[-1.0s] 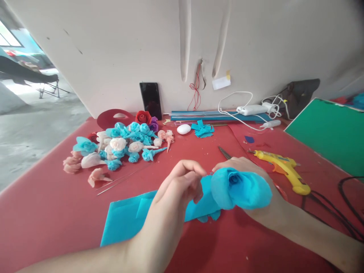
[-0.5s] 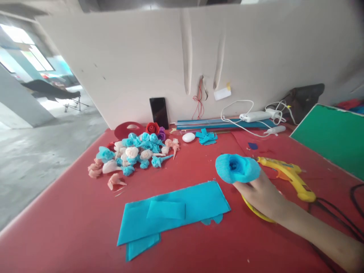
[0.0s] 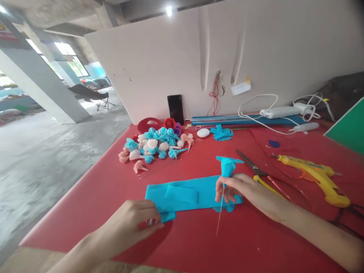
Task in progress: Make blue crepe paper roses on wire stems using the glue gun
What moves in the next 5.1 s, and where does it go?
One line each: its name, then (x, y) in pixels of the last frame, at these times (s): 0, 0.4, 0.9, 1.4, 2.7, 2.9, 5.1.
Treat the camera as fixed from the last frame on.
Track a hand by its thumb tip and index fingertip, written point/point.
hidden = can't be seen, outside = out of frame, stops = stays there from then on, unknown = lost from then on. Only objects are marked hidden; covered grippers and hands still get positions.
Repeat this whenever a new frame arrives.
blue crepe paper rose on wire stem: (227, 168) (220, 176) (220, 175) (220, 175) (220, 175) (220, 176) (259, 184)
left hand: (162, 222)/(160, 226) (162, 220)/(162, 219) (158, 217)/(163, 219) (156, 224)/(162, 222) (157, 218)/(163, 221) (155, 221)/(154, 213) (255, 191)/(264, 189)
right hand: (218, 176)/(219, 194) (213, 185)/(215, 204) stops

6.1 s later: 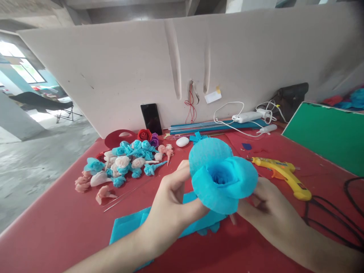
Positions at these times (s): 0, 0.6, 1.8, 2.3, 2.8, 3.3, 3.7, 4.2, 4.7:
blue crepe paper rose on wire stem: (224, 182) (215, 185) (226, 170) (218, 191) (215, 190) (213, 183) (212, 183) (212, 188) (212, 187)
blue crepe paper petal: (209, 153) (204, 159) (214, 189) (218, 216) (217, 216) (206, 207) (205, 208) (207, 214) (210, 212)
left hand: (224, 197)/(225, 182) (229, 207)/(223, 191) (211, 191)/(193, 134) (200, 185)/(212, 190) (195, 183)/(220, 191) (207, 187)/(212, 177) (203, 186)/(205, 191) (197, 178)/(200, 181) (193, 175)/(200, 178)
right hand: (217, 200)/(220, 209) (213, 202)/(208, 210) (229, 187)/(239, 211) (224, 194)/(241, 225) (224, 199)/(232, 219) (216, 201)/(215, 211) (220, 214)/(216, 216) (217, 201)/(223, 224) (223, 198)/(229, 224)

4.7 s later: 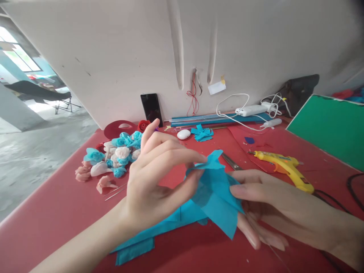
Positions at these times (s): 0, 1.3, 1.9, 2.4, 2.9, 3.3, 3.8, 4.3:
blue crepe paper rose on wire stem: (216, 178) (231, 168) (220, 200) (207, 188) (215, 192) (214, 191) (212, 182) (214, 193)
blue crepe paper petal: (214, 203) (219, 192) (192, 185) (186, 179) hidden hidden hidden hidden
left hand: (196, 166)/(205, 168) (202, 196)/(207, 127) (212, 212)/(229, 136) (219, 210)/(229, 143) (213, 194)/(234, 184) (214, 192)/(221, 208) (209, 193)/(212, 207) (212, 187)/(238, 169)
right hand: (227, 190)/(233, 215) (236, 178)/(233, 201) (226, 208)/(230, 220) (220, 210)/(221, 217) (221, 206)/(230, 215) (221, 206)/(223, 212) (224, 199)/(227, 212) (224, 197)/(235, 210)

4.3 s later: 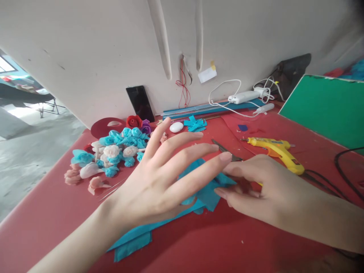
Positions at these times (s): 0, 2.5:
blue crepe paper rose on wire stem: (204, 184) (191, 222)
left hand: (201, 178)/(225, 157) (214, 197)/(197, 201)
right hand: (215, 187)/(227, 198) (230, 213)/(215, 204)

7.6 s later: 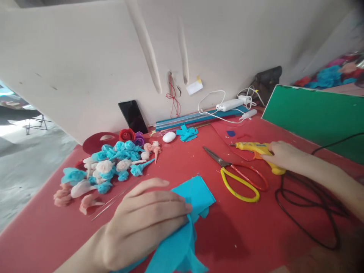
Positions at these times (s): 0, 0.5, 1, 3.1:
blue crepe paper rose on wire stem: (179, 243) (149, 238) (114, 234) (109, 231)
yellow glue gun: (262, 151) (263, 145) hidden (214, 146)
right hand: (257, 147)/(261, 141) (264, 140)/(265, 142) unknown

